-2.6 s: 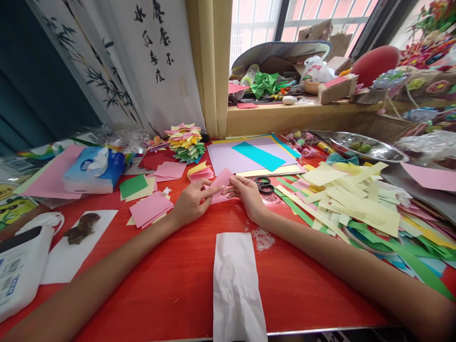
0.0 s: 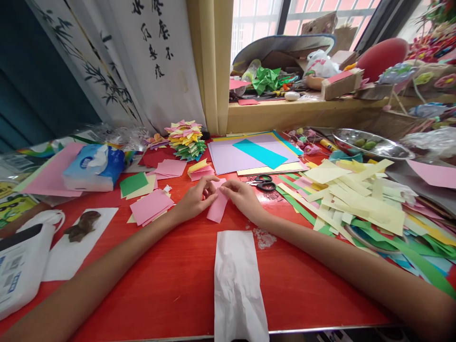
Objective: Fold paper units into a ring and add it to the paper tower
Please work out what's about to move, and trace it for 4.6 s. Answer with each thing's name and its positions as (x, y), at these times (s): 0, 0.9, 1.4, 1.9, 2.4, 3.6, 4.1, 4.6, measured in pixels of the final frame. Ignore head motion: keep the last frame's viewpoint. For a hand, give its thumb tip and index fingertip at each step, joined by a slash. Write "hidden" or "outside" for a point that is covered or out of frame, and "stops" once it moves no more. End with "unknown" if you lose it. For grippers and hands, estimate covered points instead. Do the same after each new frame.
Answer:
pink paper square: (217, 204) (228, 185) (225, 180) (224, 178) (212, 174) (203, 176) hidden hidden
pink paper square: (220, 183) (220, 183) (220, 183) (220, 183) (220, 183) (221, 193) (219, 182) (221, 183)
left hand: (218, 195)/(220, 183) (211, 190)/(217, 193) (213, 193)/(220, 191) (214, 193)/(222, 184) (206, 187)/(210, 174) (222, 200)/(219, 193) (214, 190)/(216, 183) (220, 200)/(227, 186)

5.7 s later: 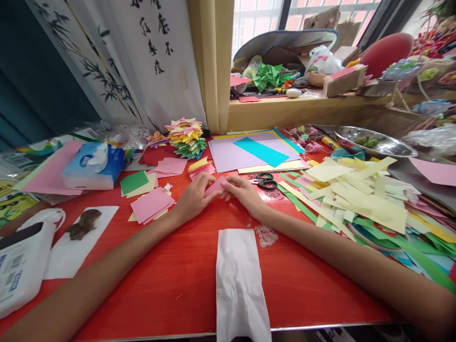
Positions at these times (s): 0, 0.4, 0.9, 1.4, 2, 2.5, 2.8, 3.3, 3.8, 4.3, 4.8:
pink paper square: (216, 187) (217, 185) (219, 183) (219, 184) (220, 184) (217, 190) (214, 199) (219, 205) (217, 202) (217, 206) (208, 193)
left hand: (220, 192)/(217, 183) (219, 190)/(221, 177) (218, 189)/(221, 175) (214, 186)/(217, 178) (213, 185)/(217, 177) (215, 186)/(216, 184) (217, 187)/(214, 190) (216, 188)/(213, 194) (214, 185)/(211, 191) (217, 187)/(214, 191) (204, 175)/(203, 181)
right hand: (221, 183)/(219, 186) (224, 179)/(222, 181) (224, 181)/(223, 183) (226, 180)/(225, 182) (225, 180)/(223, 182) (222, 184)/(223, 187) (220, 185)/(221, 190) (218, 188)/(219, 193) (219, 188)/(223, 193) (217, 191)/(220, 198) (216, 193)/(219, 199)

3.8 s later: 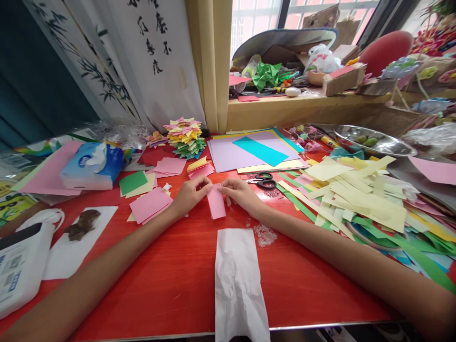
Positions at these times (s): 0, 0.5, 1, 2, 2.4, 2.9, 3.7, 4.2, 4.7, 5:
pink paper square: (216, 202) (215, 206) (207, 193) (204, 180) (207, 183) (210, 186) (206, 173) hidden hidden hidden
stack of folded pink papers: (202, 170) (202, 170) (202, 170) (202, 170) (202, 170) (202, 170) (205, 172) (204, 171) (201, 165) (228, 174)
folded yellow papers: (197, 163) (197, 163) (197, 163) (197, 163) (197, 163) (197, 163) (201, 162) (199, 164) (212, 165) (224, 166)
left hand: (213, 185)/(210, 191) (216, 187)/(213, 191) (203, 175)/(201, 181) (197, 181)/(198, 167) (201, 179)/(201, 176) (202, 182)/(207, 179) (201, 184)/(205, 174) (196, 181)/(199, 174) (192, 177)/(197, 167) (209, 187)/(219, 174)
right hand: (218, 188)/(222, 192) (216, 191)/(219, 197) (215, 193)/(218, 199) (227, 181)/(223, 176) (229, 177)/(226, 176) (227, 180)/(224, 178) (226, 182)/(220, 182) (224, 183)/(220, 185) (224, 185)/(220, 185) (220, 182)/(220, 180)

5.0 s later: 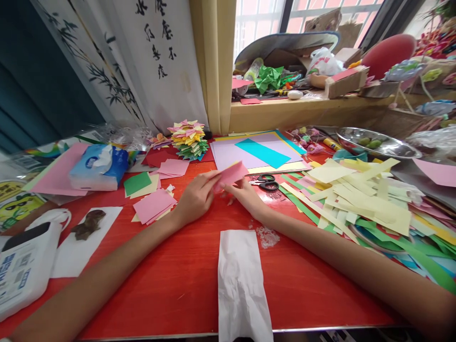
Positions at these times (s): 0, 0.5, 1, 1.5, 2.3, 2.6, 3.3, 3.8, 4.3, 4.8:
stack of folded pink papers: (232, 176) (230, 183) (226, 184) (224, 184) (225, 190) (215, 180) (220, 179) (218, 185) (220, 190) (222, 186)
folded yellow papers: (228, 168) (221, 179) (218, 184) (217, 184) (219, 193) (216, 188) (219, 187) (217, 189) stops
left hand: (212, 189)/(222, 175) (220, 194)/(217, 177) (222, 197)/(220, 170) (220, 196)/(220, 168) (216, 189)/(215, 178) (209, 182)/(205, 179) (216, 190)/(218, 170) (216, 191)/(214, 186) (214, 186)/(209, 194) (217, 187)/(211, 190)
right hand: (223, 183)/(223, 181) (228, 186)/(227, 182) (225, 193)/(220, 179) (226, 192)/(220, 190) (223, 196)/(219, 195) (224, 185)/(220, 185) (223, 192)/(218, 184) (224, 191)/(223, 196) (222, 194)/(228, 201) (222, 190)/(226, 198)

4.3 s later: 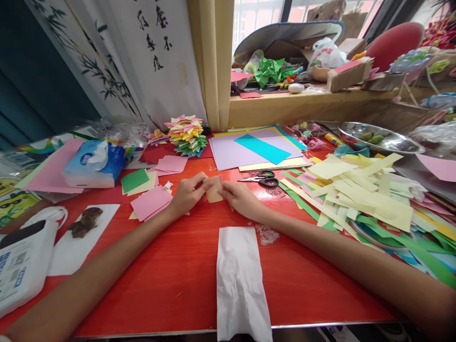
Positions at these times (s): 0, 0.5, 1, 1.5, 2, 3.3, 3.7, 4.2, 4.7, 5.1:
stack of folded pink papers: (219, 186) (220, 183) (221, 183) (222, 180) (222, 195) (223, 182) (222, 183) (227, 183) (222, 179) (221, 184)
folded yellow papers: (214, 189) (215, 187) (216, 187) (214, 181) (214, 196) (213, 176) (215, 177) (217, 179) (210, 177) (206, 177)
left hand: (212, 182)/(208, 191) (216, 184)/(209, 186) (217, 189)/(211, 184) (210, 179)/(210, 167) (219, 190)/(219, 177) (218, 186)/(218, 171) (216, 183)/(218, 173) (219, 192)/(221, 172) (213, 180)/(216, 171) (210, 177)/(210, 182)
right hand: (220, 191)/(226, 198) (221, 187)/(225, 195) (221, 186)/(224, 195) (225, 178)/(223, 189) (221, 185)/(219, 183) (231, 176)/(226, 170) (233, 174)/(228, 171) (229, 177)/(226, 171) (234, 176)/(228, 166) (228, 178)/(228, 179)

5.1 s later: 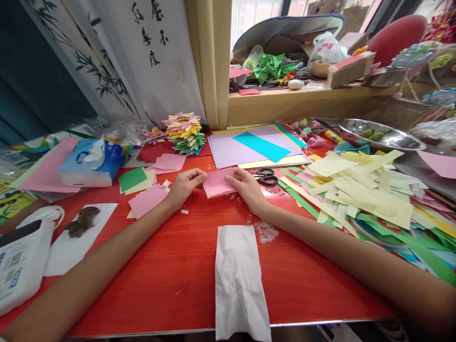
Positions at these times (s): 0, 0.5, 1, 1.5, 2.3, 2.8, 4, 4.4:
stack of folded pink papers: (219, 182) (220, 178) (218, 182) (218, 185) (217, 188) (219, 189) (225, 193) (224, 190)
folded yellow papers: (205, 175) (200, 174) (184, 157) (191, 162) (241, 173) (232, 177) (229, 177) (244, 172)
left hand: (208, 175)/(208, 180) (191, 165)/(193, 167) (178, 159)/(173, 163) (180, 160)/(179, 164) (206, 179)/(208, 174) (205, 179)/(212, 174) (213, 185)/(209, 179) (204, 174)/(206, 171)
right hand: (227, 176)/(226, 177) (232, 172)/(229, 171) (231, 178)/(229, 170) (227, 177)/(223, 174) (237, 169)/(233, 185) (231, 170)/(223, 181) (230, 169)/(226, 182) (243, 162)/(233, 175)

